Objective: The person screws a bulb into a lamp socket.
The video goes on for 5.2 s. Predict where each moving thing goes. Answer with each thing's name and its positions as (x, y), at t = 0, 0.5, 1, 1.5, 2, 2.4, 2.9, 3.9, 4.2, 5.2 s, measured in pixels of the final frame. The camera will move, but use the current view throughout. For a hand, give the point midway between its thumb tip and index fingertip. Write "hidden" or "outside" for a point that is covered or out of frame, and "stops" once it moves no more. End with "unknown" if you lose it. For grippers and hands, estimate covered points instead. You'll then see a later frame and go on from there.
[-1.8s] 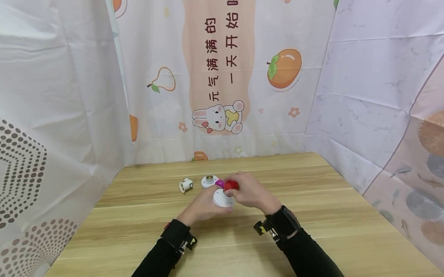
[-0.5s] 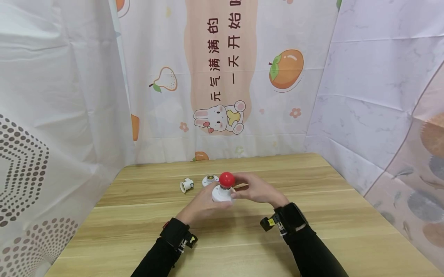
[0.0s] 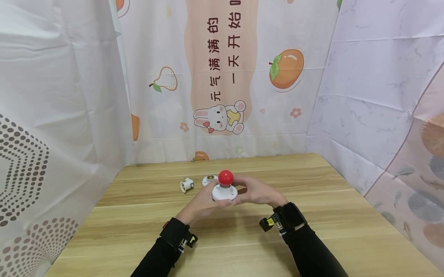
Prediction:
red light bulb: (225, 178) (228, 179) (229, 181) (228, 184) (231, 186) (235, 189) (238, 190) (246, 194) (251, 192) (257, 190)
round white socket base: (225, 193) (227, 193) (228, 195) (228, 197) (231, 199) (235, 201) (239, 202) (249, 205) (252, 204) (256, 200)
left hand: (233, 192) (233, 193) (236, 194) (236, 199) (239, 203) (242, 206) (239, 205) (212, 184) (204, 181) (192, 186)
right hand: (229, 193) (230, 194) (231, 196) (230, 198) (234, 201) (238, 205) (242, 206) (254, 207) (256, 205) (262, 205)

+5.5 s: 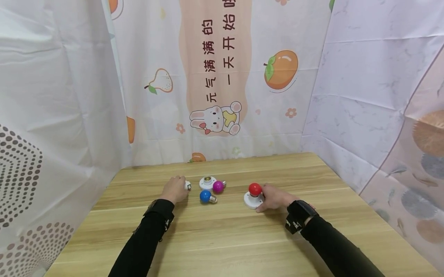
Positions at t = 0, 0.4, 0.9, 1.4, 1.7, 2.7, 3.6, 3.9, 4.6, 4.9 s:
white plug-in lamp socket: (187, 185) (187, 186) (186, 187) (187, 187) (189, 187) (207, 185) (226, 197) (227, 197) (225, 189) (223, 184)
left hand: (188, 188) (187, 190) (186, 190) (188, 191) (191, 192) (210, 188) (230, 200) (231, 201) (229, 190) (230, 188)
right hand: (260, 205) (261, 203) (263, 202) (267, 202) (267, 201) (241, 193) (232, 192) (235, 194) (235, 192) (233, 189)

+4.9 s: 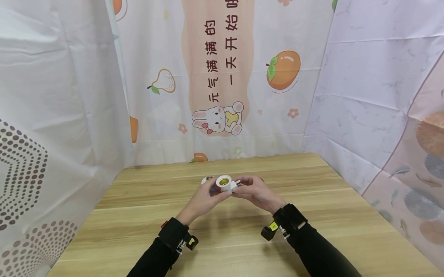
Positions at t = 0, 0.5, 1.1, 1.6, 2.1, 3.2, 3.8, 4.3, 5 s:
white plug-in lamp socket: (225, 183) (221, 183) (215, 182) (205, 175) (198, 172) (191, 170) (192, 171) (194, 172) (200, 176)
blue light bulb: (212, 191) (212, 191) (212, 191) (212, 191) (212, 191) (205, 194) (209, 197) (217, 192) (229, 183)
left hand: (232, 187) (233, 188) (227, 186) (216, 177) (209, 174) (202, 172) (202, 173) (205, 176) (210, 180)
right hand: (235, 189) (231, 190) (231, 188) (232, 188) (228, 191) (206, 195) (212, 198) (222, 198) (228, 189)

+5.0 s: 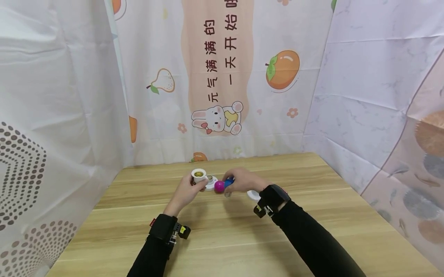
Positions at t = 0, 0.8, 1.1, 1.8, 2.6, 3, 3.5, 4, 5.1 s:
white plug-in lamp socket: (199, 176) (210, 183) (212, 185) (217, 189) stops
left hand: (210, 180) (219, 188) (222, 189) (225, 194) (228, 194) stops
right hand: (227, 189) (234, 178) (233, 177) (231, 180) (227, 186) (226, 186) (225, 185) (224, 184) (228, 188)

